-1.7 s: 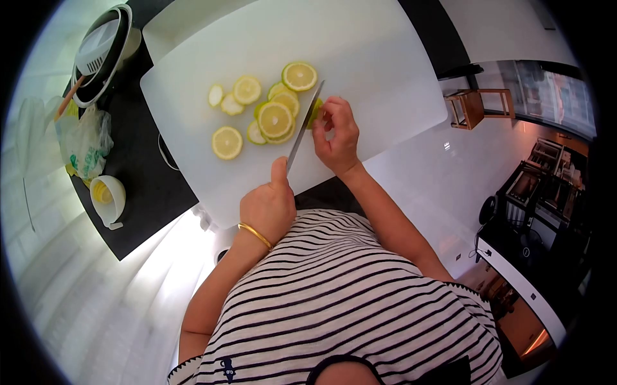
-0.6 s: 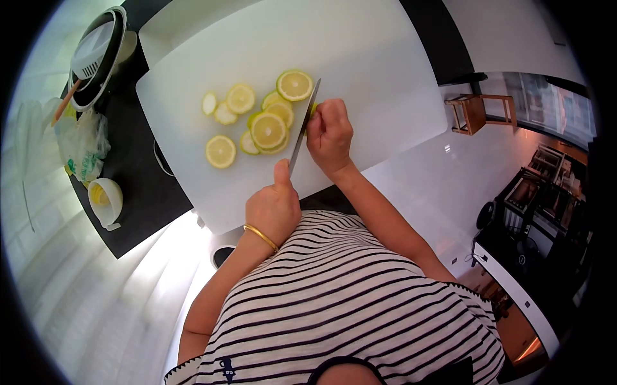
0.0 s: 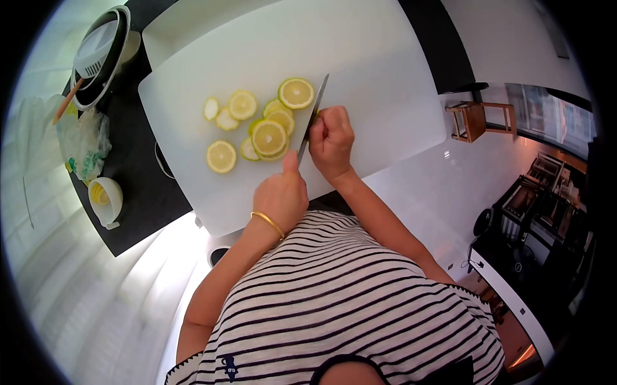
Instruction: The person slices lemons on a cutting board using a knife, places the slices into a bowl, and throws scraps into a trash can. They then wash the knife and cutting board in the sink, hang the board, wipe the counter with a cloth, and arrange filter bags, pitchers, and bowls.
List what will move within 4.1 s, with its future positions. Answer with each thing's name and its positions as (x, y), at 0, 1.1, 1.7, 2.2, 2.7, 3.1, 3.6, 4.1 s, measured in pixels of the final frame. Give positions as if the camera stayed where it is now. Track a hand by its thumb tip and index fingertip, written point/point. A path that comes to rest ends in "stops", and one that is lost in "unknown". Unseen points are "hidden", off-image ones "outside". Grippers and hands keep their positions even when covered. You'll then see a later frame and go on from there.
kitchen knife with black handle: (307, 138) (313, 139) (286, 161) (296, 146) (295, 148) (276, 161) (236, 175) (217, 187)
green lemon end piece: (314, 119) (316, 130) (296, 132) (298, 132) (301, 133) (298, 136) hidden hidden
left hand: (297, 180)/(291, 157) (299, 185)/(294, 169) (279, 207)/(272, 192) (290, 185)/(281, 169) (280, 191)/(274, 175) (265, 200)/(259, 188) (235, 211)/(228, 201) (221, 223)/(214, 214)
right hand: (321, 121)/(319, 120) (317, 129)/(325, 140) (292, 136)/(305, 145) (297, 133)/(309, 143) (307, 127)/(312, 135) (303, 135)/(305, 125) (283, 144)/(291, 127) (264, 155)/(250, 122)

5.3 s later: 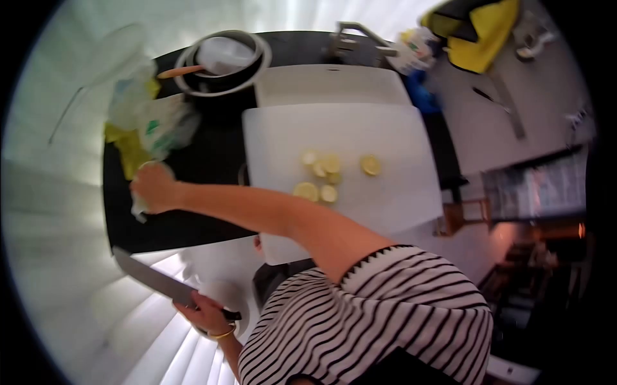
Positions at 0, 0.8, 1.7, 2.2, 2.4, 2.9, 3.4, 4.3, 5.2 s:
kitchen knife with black handle: (174, 290) (276, 172) (280, 168) stops
green-rimmed lemon slice: (370, 165) (371, 163) (346, 168) (376, 177) (374, 187) (286, 197) (135, 197) hidden hidden
round lemon slice: (306, 193) (306, 193) (309, 212) (267, 205) (247, 201) (192, 191) hidden hidden hidden
small pale lemon slice: (330, 164) (330, 164) (330, 164) (335, 187) (304, 187) (193, 187) hidden hidden hidden
green lemon end piece: (334, 178) (334, 178) (334, 178) (334, 178) (334, 178) (334, 178) (334, 178) (334, 178) (378, 202)
pale lemon end piece: (329, 193) (329, 193) (329, 193) (329, 193) (329, 193) (329, 193) (329, 193) (329, 193) (374, 202)
small white lemon scraps: (313, 163) (313, 163) (313, 163) (313, 163) (313, 163) (313, 163) (313, 163) (313, 163) (350, 195)
left hand: (192, 290)/(180, 285) (272, 207)/(267, 186) (315, 217)/(309, 204) (334, 189)/(330, 179) (333, 192)/(331, 180) (210, 190)/(191, 185) (137, 209)/(130, 201) (181, 174)/(178, 168) (362, 199)/(364, 186)
right hand: (152, 205)/(145, 190) (370, 170)/(371, 152) (345, 179)/(340, 162) (366, 186)/(364, 168) (360, 194)/(359, 177) (281, 205)/(277, 179) (141, 212)/(132, 185) (348, 213)/(356, 200) (378, 201)/(374, 195)

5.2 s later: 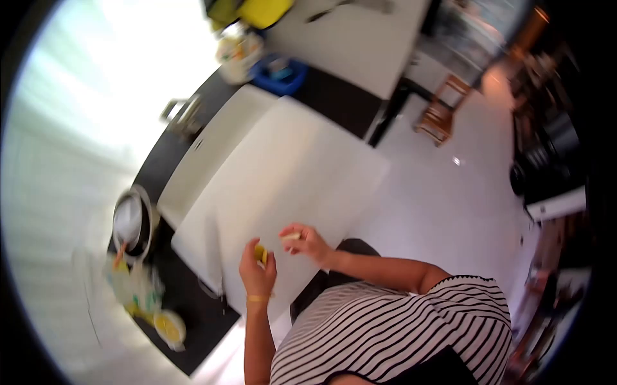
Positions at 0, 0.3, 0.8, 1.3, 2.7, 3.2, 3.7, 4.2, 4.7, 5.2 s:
green lemon end piece: (291, 237) (375, 294) (448, 334) (477, 337) (556, 263) (559, 255) (555, 274) (555, 278) hidden hidden
pale lemon end piece: (291, 237) (377, 291) (454, 329) (485, 341) (564, 261) hidden hidden hidden hidden hidden
small white lemon scraps: (261, 255) (360, 262) (454, 338) (484, 340) (563, 260) hidden hidden hidden hidden hidden
left hand: (270, 252)/(261, 242) (373, 266)/(379, 257) (459, 325)/(465, 322) (503, 321)/(505, 319) (549, 223)/(547, 222) (565, 227)/(564, 227) (565, 232)/(564, 231) (567, 232)/(566, 232) (562, 225)/(561, 225) (552, 227)/(551, 227)
right hand: (284, 242)/(280, 238) (373, 242)/(364, 245) (464, 337)/(460, 333) (488, 341)/(488, 337) (565, 261)/(564, 258) (567, 256)/(567, 253) (563, 272)/(562, 272) (549, 265)/(549, 265) (556, 257)/(555, 257) (558, 249)/(557, 249)

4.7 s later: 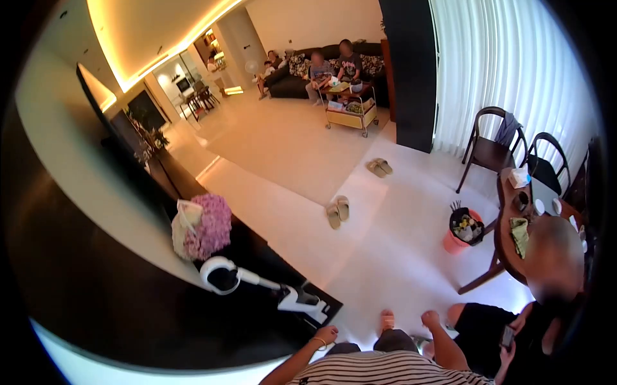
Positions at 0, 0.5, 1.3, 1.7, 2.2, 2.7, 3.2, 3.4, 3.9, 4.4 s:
left hand: (336, 333)/(336, 332) outside unknown
right hand: (420, 316)/(419, 316) (388, 370)/(388, 369) outside unknown

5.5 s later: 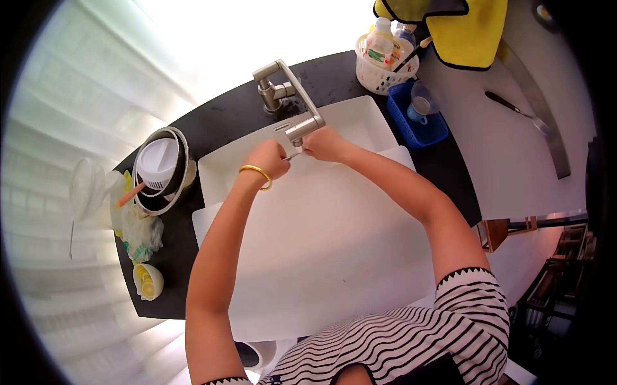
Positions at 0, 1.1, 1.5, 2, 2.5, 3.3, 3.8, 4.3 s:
kitchen knife with black handle: (294, 155) (347, 180) (528, 156) (516, 117) stops
large white cutting board: (316, 245) (316, 245) (316, 245) (316, 245) (316, 245) (316, 245) (255, 215) (241, 229)
small dark-handled brush: (513, 108) (513, 108) (513, 108) (513, 108) (462, 88) (448, 93) stops
left hand: (283, 162)/(283, 162) (293, 321)/(327, 306) (583, 164)/(581, 161) (542, 104)/(553, 100) (457, 92)/(459, 86) (198, 174)/(193, 164) (176, 231)/(174, 236) (166, 247)/(165, 245)
right hand: (301, 154)/(307, 153) (309, 147)/(310, 147) (328, 156)/(324, 151) (332, 145)/(326, 142) (311, 131)/(309, 117) (292, 132)/(291, 124) (360, 229)/(373, 232) (351, 230)/(368, 239)

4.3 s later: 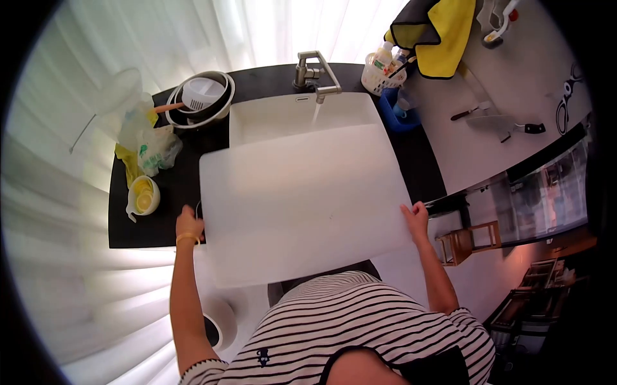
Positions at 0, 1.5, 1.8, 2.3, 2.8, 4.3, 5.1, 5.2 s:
large white cutting board: (304, 202) (303, 209) (319, 186) (319, 187) (321, 197) (312, 215) (310, 207) (309, 207)
left hand: (198, 220)/(196, 219) (369, 222)/(358, 212) (413, 177)/(400, 174) (422, 175)/(404, 173) (421, 179)/(400, 176) (402, 170)/(374, 176) (385, 176)/(385, 198) (384, 172)/(382, 201)
right hand: (401, 205)/(414, 213) (323, 75)/(317, 81) (317, 64)/(314, 72) (317, 64)/(316, 72) (305, 137)/(290, 134) (352, 154)/(315, 142) (320, 80)/(321, 69) (319, 81)/(319, 69)

